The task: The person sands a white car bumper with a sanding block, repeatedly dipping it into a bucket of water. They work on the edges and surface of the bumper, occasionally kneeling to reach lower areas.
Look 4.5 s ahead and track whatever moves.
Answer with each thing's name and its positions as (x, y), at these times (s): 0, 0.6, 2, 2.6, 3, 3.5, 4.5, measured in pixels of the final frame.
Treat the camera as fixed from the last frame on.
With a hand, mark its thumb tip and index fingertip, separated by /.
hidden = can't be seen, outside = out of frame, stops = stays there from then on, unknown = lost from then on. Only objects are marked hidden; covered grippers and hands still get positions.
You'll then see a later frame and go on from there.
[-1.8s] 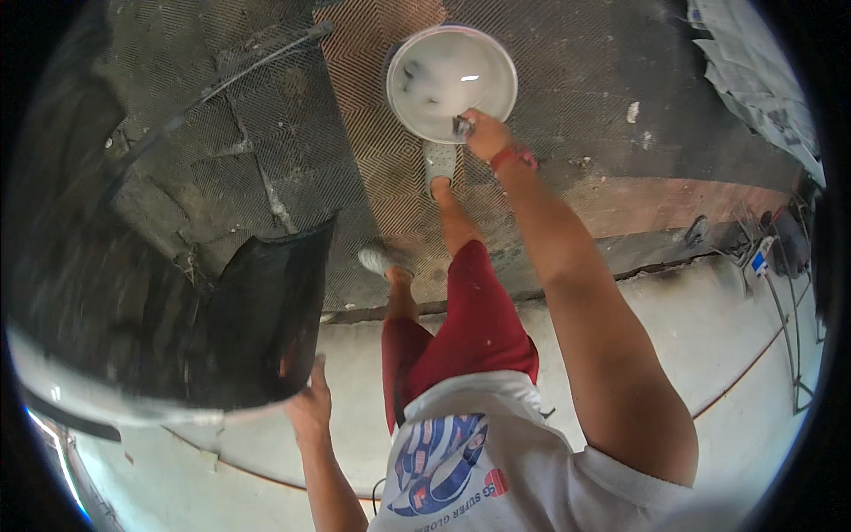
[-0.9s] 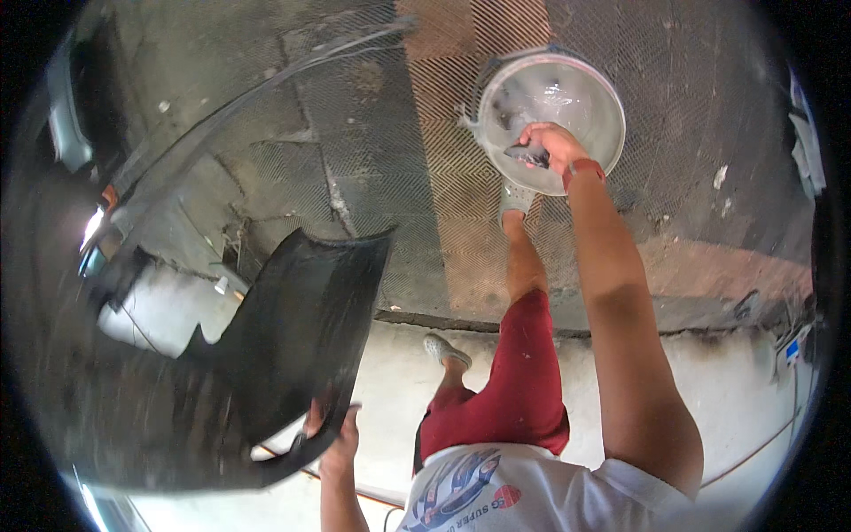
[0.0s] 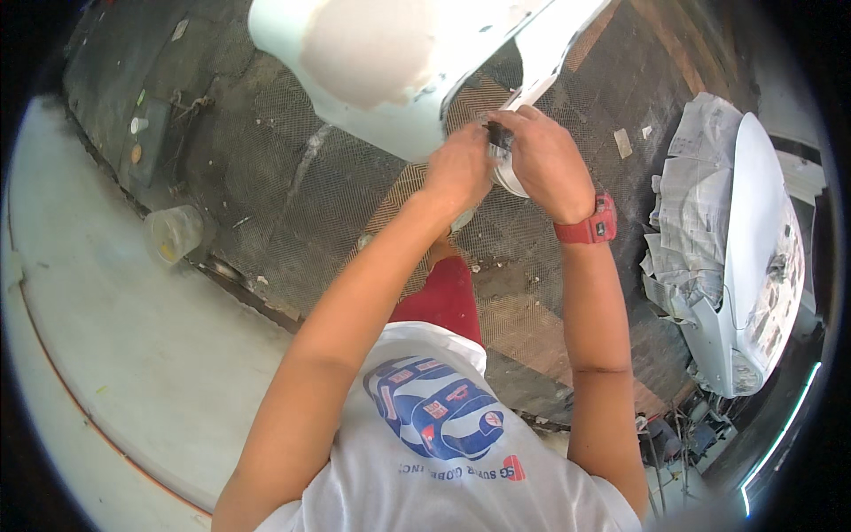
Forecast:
small black sanding block: (499, 134) (570, 285) (489, 277) (439, 252) (435, 203) (460, 189) (467, 142)
left hand: (494, 164)/(480, 141) (453, 189)/(436, 145) (260, 252)/(262, 242) (238, 292)/(240, 289) (419, 181)/(434, 168) (412, 197)/(420, 182) (407, 148)/(422, 147)
right hand: (523, 142)/(499, 117) (572, 291)/(578, 279) (487, 284)/(493, 284) (444, 249)/(451, 240) (426, 203)/(445, 197) (456, 191)/(466, 184) (467, 150)/(481, 153)

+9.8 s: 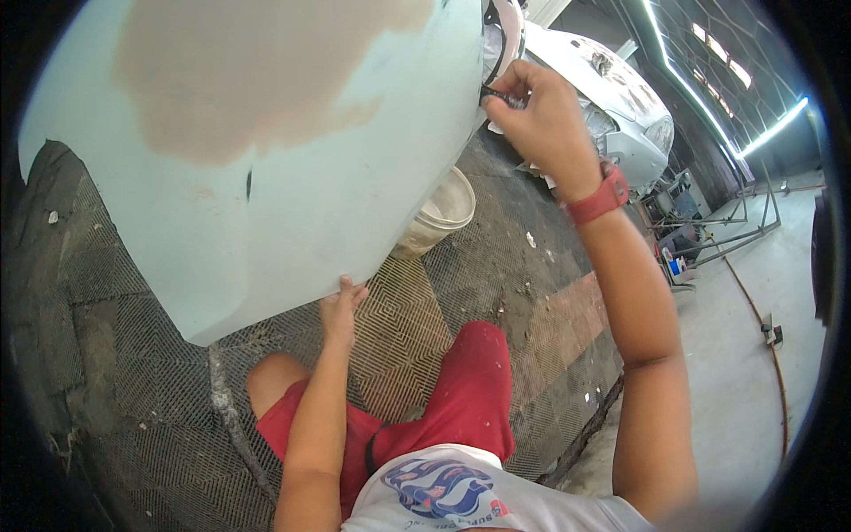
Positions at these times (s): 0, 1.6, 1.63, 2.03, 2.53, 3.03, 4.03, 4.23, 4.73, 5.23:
small black sanding block: (493, 96) (484, 192) (470, 215) (466, 220) (463, 226) (453, 277) (508, 115) (503, 77) (493, 93) (501, 89)
right hand: (495, 93)/(504, 86) (476, 196)/(491, 171) (470, 212)/(487, 178) (525, 140)/(497, 79) (461, 236)/(477, 208) (452, 282)/(452, 266) (512, 114)/(520, 112) (507, 83)/(519, 83) (497, 90)/(509, 88) (503, 90)/(511, 78)

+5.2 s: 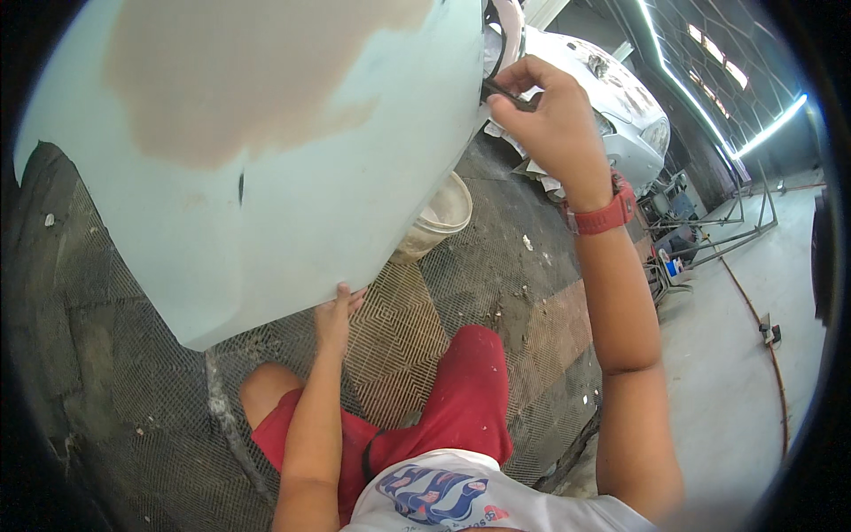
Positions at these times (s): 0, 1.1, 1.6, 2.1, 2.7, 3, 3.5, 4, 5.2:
small black sanding block: (499, 94) (489, 85) (496, 94) (489, 94) (489, 92) (489, 98) (515, 190) (437, 239) (401, 272)
white plastic bucket: (436, 214) (436, 214) (436, 214) (436, 214) (436, 214) (436, 214) (436, 214) (416, 212) (423, 282)
left hand: (342, 280)/(340, 275) (341, 280)/(339, 275) (342, 280)/(341, 275) (340, 279)/(339, 275) (340, 280)/(339, 275) (340, 279)/(339, 275) (335, 290)/(338, 287) (335, 336)/(334, 336) (340, 336)/(338, 334)
right hand: (501, 96)/(509, 84) (495, 98)/(500, 88) (498, 93)/(507, 82) (496, 94)/(506, 85) (495, 98)/(504, 85) (497, 96)/(505, 84) (517, 178)/(515, 180) (447, 228)/(439, 229) (404, 283)/(402, 279)

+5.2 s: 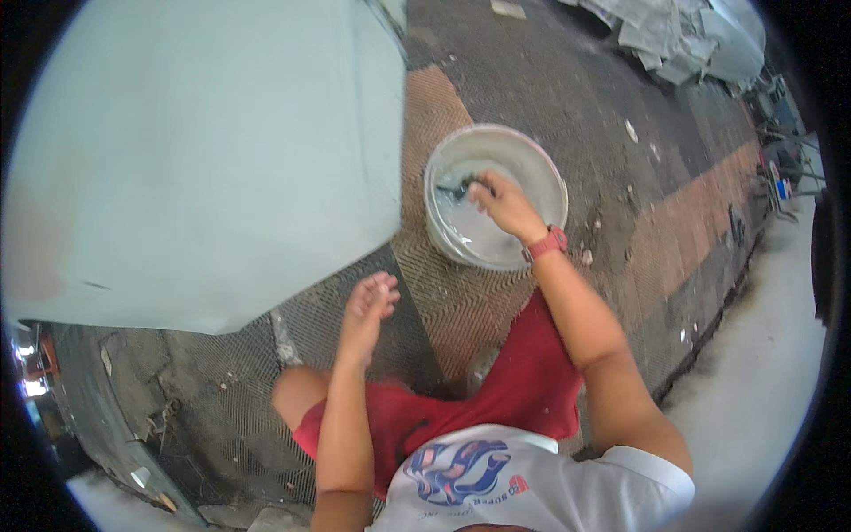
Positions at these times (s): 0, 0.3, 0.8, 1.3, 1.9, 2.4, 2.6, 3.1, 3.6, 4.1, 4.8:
small black sanding block: (471, 186) (484, 171) (522, 128) (512, 172) (502, 212) hidden hidden outside outside hidden outside
left hand: (386, 284)/(390, 275) (401, 311)/(397, 298) (438, 253)/(421, 205) unknown
right hand: (475, 202)/(474, 194) (484, 249)/(487, 239) (522, 129)/(517, 131) unknown

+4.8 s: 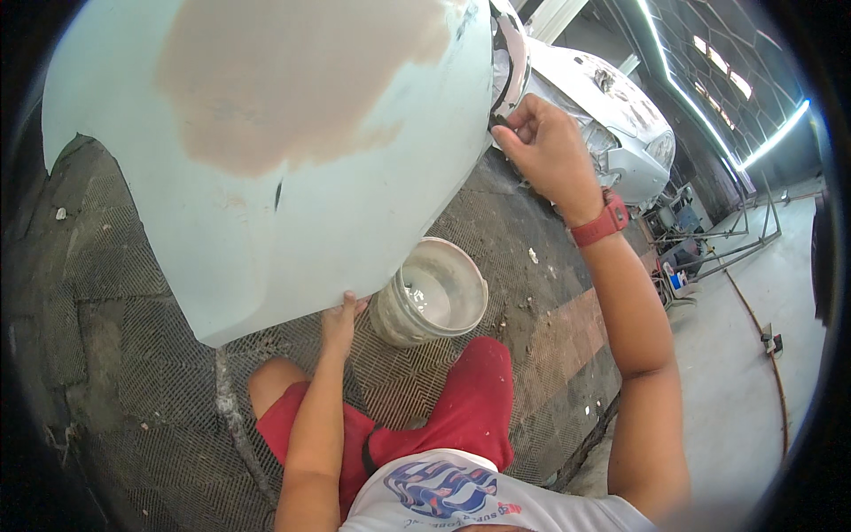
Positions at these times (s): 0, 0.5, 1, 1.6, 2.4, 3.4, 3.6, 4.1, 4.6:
small black sanding block: (499, 124) (497, 125) (516, 75) (506, 27) (511, 17) hidden hidden (554, 107) (411, 311)
left hand: (348, 288)/(354, 288) (346, 289)/(353, 288) (348, 290)/(353, 289) (351, 290)/(355, 286) (354, 290)/(359, 288) (351, 293)/(357, 293) (354, 294)/(358, 295) (346, 290)/(351, 289) (358, 329)/(359, 329)
right hand: (506, 124)/(520, 122) (502, 126)/(513, 123) (518, 86)/(529, 88) (517, 30)/(536, 27) (511, 23)/(524, 19) (497, 15)/(508, 18) (498, 2)/(505, 6) (539, 114)/(561, 108) (414, 320)/(412, 311)

